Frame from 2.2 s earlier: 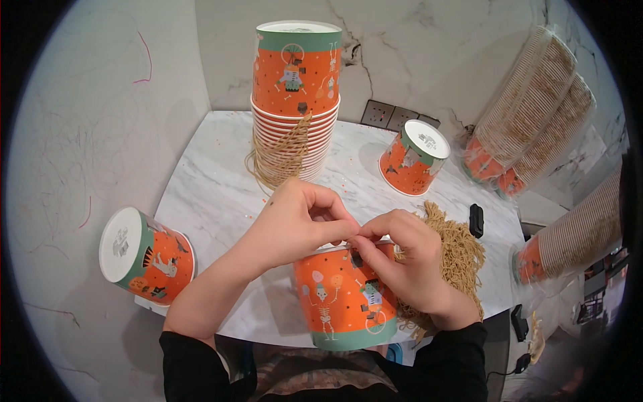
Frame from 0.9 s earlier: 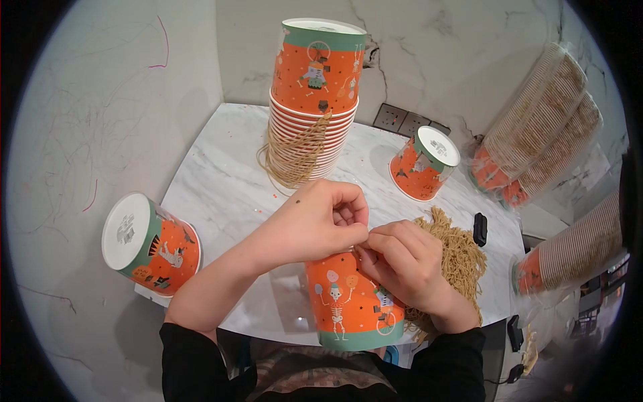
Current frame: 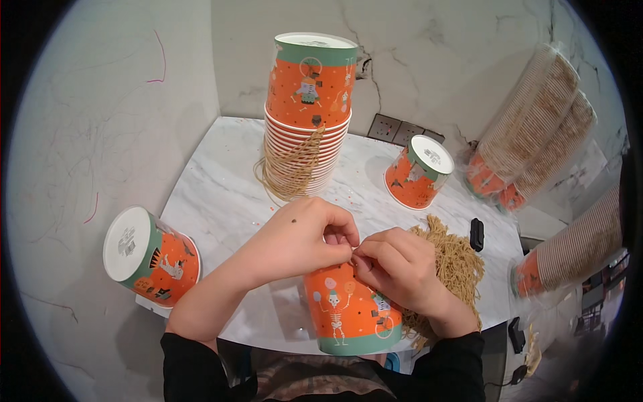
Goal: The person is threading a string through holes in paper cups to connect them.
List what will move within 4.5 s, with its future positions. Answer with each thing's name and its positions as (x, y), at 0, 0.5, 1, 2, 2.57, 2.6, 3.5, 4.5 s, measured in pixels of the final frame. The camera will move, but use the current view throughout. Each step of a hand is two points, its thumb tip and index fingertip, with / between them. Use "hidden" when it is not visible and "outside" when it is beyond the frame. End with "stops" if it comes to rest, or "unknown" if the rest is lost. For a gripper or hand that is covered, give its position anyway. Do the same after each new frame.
orange paper cup: (354, 305) (356, 307) (358, 311) (354, 297) (350, 291) (349, 291) (347, 290) (340, 296)
piece of tan twine: (353, 257) (344, 258) (349, 255) (369, 236) (371, 230) (370, 230) (364, 229) (354, 243)
left hand: (345, 249)/(343, 244) (330, 253)/(330, 250) (345, 248)/(336, 245) (364, 232)/(360, 226) (364, 225)/(362, 221) (364, 225)/(362, 221) (349, 223)/(352, 225) (353, 232)/(349, 231)
right hand: (360, 256)/(366, 248) (359, 266)/(362, 255) (358, 271)/(360, 262) (378, 236)/(380, 228) (376, 227)/(377, 223) (376, 227)/(377, 223) (371, 227)/(367, 226) (358, 246)/(358, 238)

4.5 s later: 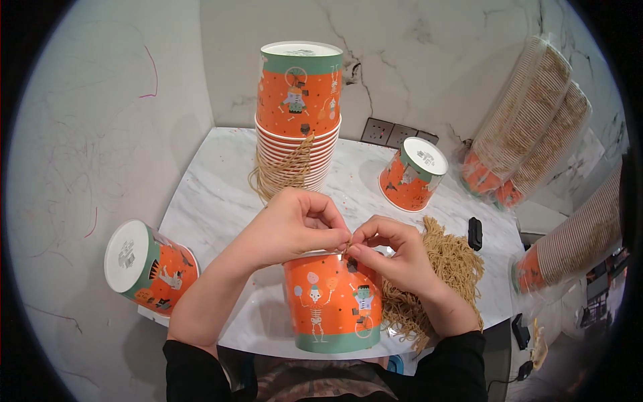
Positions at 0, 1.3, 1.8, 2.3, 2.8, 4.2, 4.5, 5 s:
orange paper cup: (335, 301) (331, 304) (305, 290) (311, 290) (313, 291) (339, 293) (341, 296) (332, 291)
piece of tan twine: (347, 248) (341, 247) (351, 236) (356, 240) (358, 250) (386, 246) (396, 242) (401, 235)
left hand: (344, 238)/(341, 237) (338, 237)/(333, 222) (348, 220)/(334, 202) (351, 227)/(331, 210) (351, 239)/(342, 216) (370, 249)/(369, 247) (369, 258)/(371, 256) (370, 263)/(368, 256)
right hand: (351, 251)/(351, 243) (353, 253)/(354, 253) (355, 250)/(356, 246) (358, 249)/(359, 246) (358, 249)/(359, 221) (405, 240)/(398, 236) (425, 224)/(418, 223) (441, 211)/(433, 211)

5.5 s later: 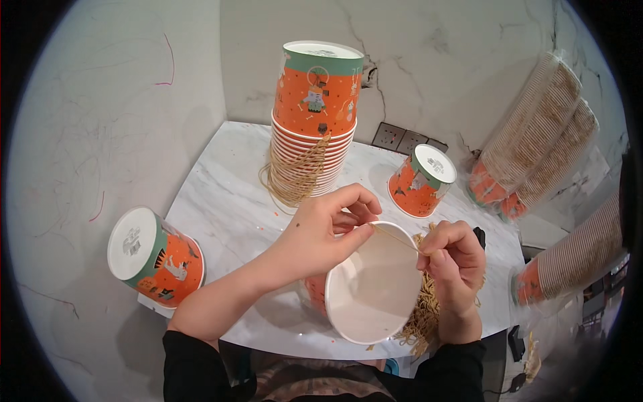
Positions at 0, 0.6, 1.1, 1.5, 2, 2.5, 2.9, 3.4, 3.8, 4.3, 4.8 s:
orange paper cup: (364, 283) (361, 283) (350, 269) (336, 272) (338, 276) (333, 266) (324, 241) (332, 233) stops
piece of tan twine: (397, 239) (389, 225) (380, 220) (361, 245) (359, 250) (361, 248) (353, 233) (390, 209) (390, 212) (368, 267) (371, 270)
left hand: (372, 232)/(374, 224) (356, 233)/(354, 232) (335, 214)/(331, 211) (327, 210)/(323, 200) (316, 217)/(317, 203) (385, 386)/(437, 387) (380, 383)/(404, 384) (395, 301)/(395, 282) (322, 268)/(321, 262) (367, 258)/(358, 259) (367, 264)/(349, 270)
right hand: (435, 251)/(432, 245) (425, 218)/(422, 218) (422, 228)/(425, 211) (401, 312)/(391, 285) (397, 308)/(393, 298) (387, 298)/(387, 288) (368, 285)/(361, 261) (451, 200)/(415, 217) (438, 191)/(407, 204) (397, 247)/(387, 223) (375, 276)/(373, 264)

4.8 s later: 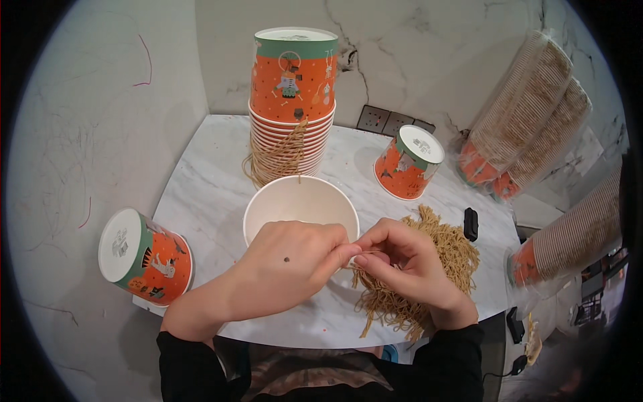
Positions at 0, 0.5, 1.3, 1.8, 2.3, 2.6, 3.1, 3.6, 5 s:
orange paper cup: (300, 215) (303, 225) (324, 248) (328, 252) (313, 251) (308, 246) (329, 276) (354, 297) (347, 300)
piece of tan twine: (354, 256) (361, 243) (349, 237) (351, 233) (348, 236) (360, 226) (370, 218) (348, 238) (334, 238)
left hand: (349, 251)/(332, 258) (301, 283)/(323, 265) (344, 244)/(348, 219) (344, 241)/(352, 220) (342, 236)/(346, 228) (341, 232)/(345, 224) (358, 240)/(357, 223) (345, 229)/(351, 206) (324, 246)/(322, 237)
right hand: (359, 262)/(356, 250) (374, 247)/(370, 240) (360, 245)/(362, 237) (360, 244)/(363, 235) (360, 247)/(361, 238) (379, 238)/(376, 230) (368, 248)/(371, 224) (371, 250)/(366, 240) (354, 248)/(353, 240)

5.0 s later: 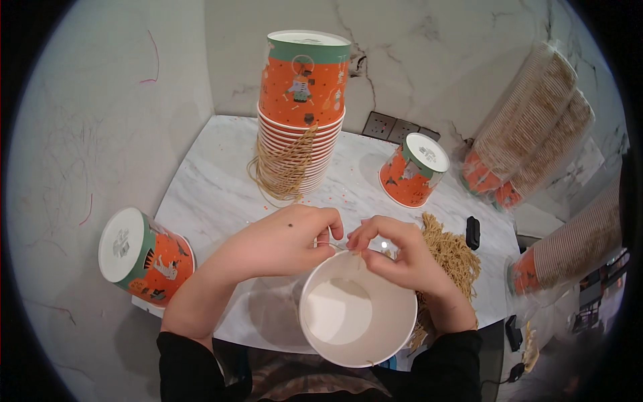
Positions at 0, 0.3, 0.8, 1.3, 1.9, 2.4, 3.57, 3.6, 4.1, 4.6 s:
orange paper cup: (357, 307) (358, 307) (357, 305) (354, 306) (355, 306) (354, 304) (355, 304) (354, 302) (353, 293) (352, 292)
piece of tan twine: (343, 244) (346, 233) (355, 245) (354, 248) (354, 247) (354, 242) (360, 239) (360, 238) (365, 227) (361, 228)
left hand: (333, 252)/(331, 243) (330, 251)/(325, 246) (346, 246)/(341, 239) (344, 250)/(347, 246) (347, 243)/(347, 246) (350, 241)/(351, 243) (355, 237)/(354, 232) (356, 235)/(355, 231) (359, 226)/(357, 221) (357, 227)/(355, 222)
right hand: (362, 255)/(362, 246) (361, 237)/(360, 236) (365, 250)/(361, 240) (364, 255)/(364, 245) (359, 258)/(369, 245) (361, 250)/(366, 245) (366, 244)/(370, 236) (368, 242)/(371, 234) (371, 226)/(373, 223) (366, 227)/(367, 225)

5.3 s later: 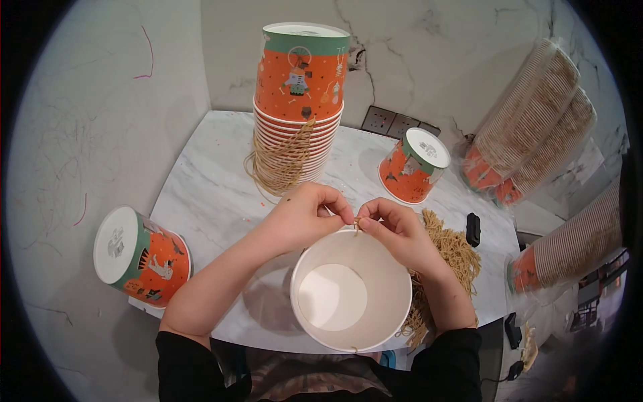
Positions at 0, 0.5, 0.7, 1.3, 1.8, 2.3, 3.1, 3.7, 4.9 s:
orange paper cup: (351, 290) (351, 291) (350, 292) (349, 294) (349, 296) (349, 300) (350, 306) (351, 311) (346, 319)
piece of tan twine: (356, 223) (356, 228) (356, 230) (348, 232) (347, 231) (347, 232) (341, 234) (321, 245) (294, 258)
left hand: (344, 222)/(346, 222) (352, 227)/(343, 227) (349, 228)/(344, 228) (341, 225)/(335, 227) (338, 228)/(331, 228) (342, 227)/(337, 227) (333, 229)/(328, 230) (339, 231)/(333, 229) (304, 236)/(305, 232)
right hand: (361, 222)/(358, 223) (360, 227)/(362, 224) (359, 231)/(362, 225) (362, 238)/(365, 232) (366, 240)/(368, 233) (358, 241)/(360, 232) (356, 241)/(356, 234) (348, 232)/(345, 235) (356, 257)/(348, 255)

